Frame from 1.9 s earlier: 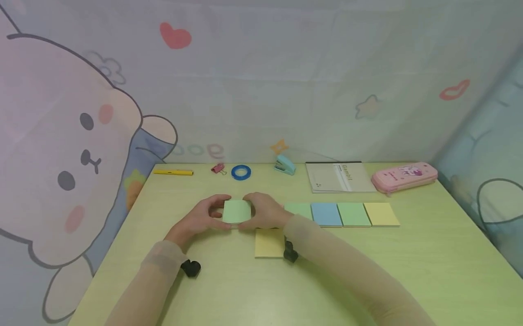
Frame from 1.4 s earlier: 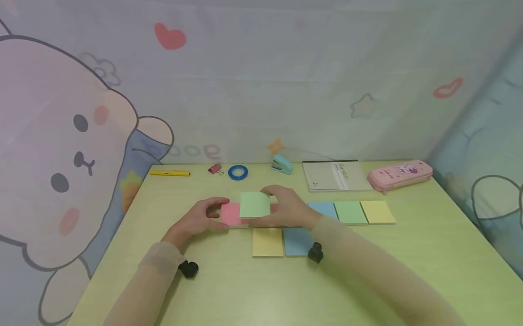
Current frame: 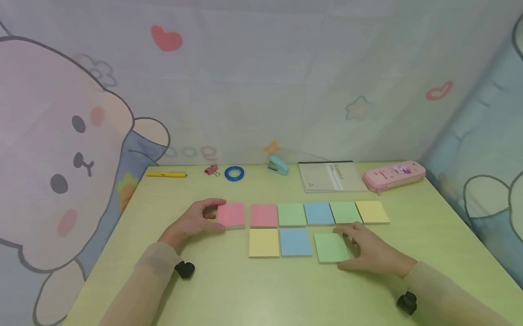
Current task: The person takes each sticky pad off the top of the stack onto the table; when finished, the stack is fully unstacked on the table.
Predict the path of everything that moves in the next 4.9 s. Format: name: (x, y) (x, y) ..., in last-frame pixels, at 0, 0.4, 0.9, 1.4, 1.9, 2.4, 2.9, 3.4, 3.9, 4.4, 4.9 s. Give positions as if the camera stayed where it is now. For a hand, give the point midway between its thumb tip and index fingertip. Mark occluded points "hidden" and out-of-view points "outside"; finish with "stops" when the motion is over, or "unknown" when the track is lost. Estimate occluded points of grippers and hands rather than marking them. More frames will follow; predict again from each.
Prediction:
pink sticky pad: (231, 214) (231, 214) (231, 214) (231, 214) (231, 214) (231, 214) (230, 214) (230, 214) (238, 207) (283, 206) (341, 221)
right hand: (329, 241) (333, 241) (329, 236) (329, 234) (291, 208) (246, 202) (232, 210) (231, 213) (238, 204) (281, 204) (334, 218)

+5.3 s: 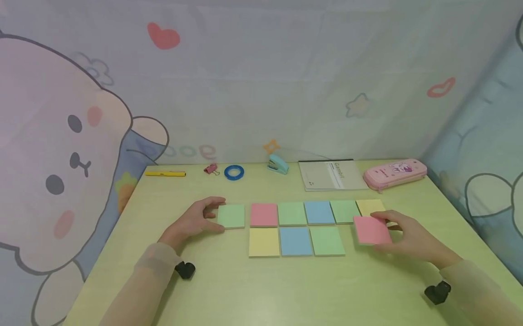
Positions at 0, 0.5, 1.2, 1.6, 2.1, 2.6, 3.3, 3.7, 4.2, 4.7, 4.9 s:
pink sticky pad: (372, 230) (367, 244) (361, 240) stops
right hand: (362, 227) (358, 238) (360, 234) (359, 233) (358, 234) (358, 233) (292, 198) (254, 199) (235, 208) (230, 215) (230, 215)

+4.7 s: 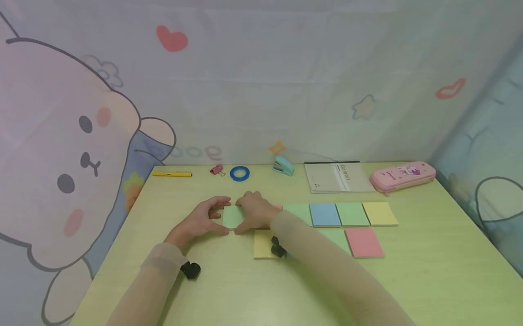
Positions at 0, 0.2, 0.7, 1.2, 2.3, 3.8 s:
green sticky pad: (234, 216) (233, 217) (245, 201) (309, 206) (404, 242) (394, 241)
right hand: (235, 215) (235, 215) (247, 200) (302, 205) (391, 237) (392, 234)

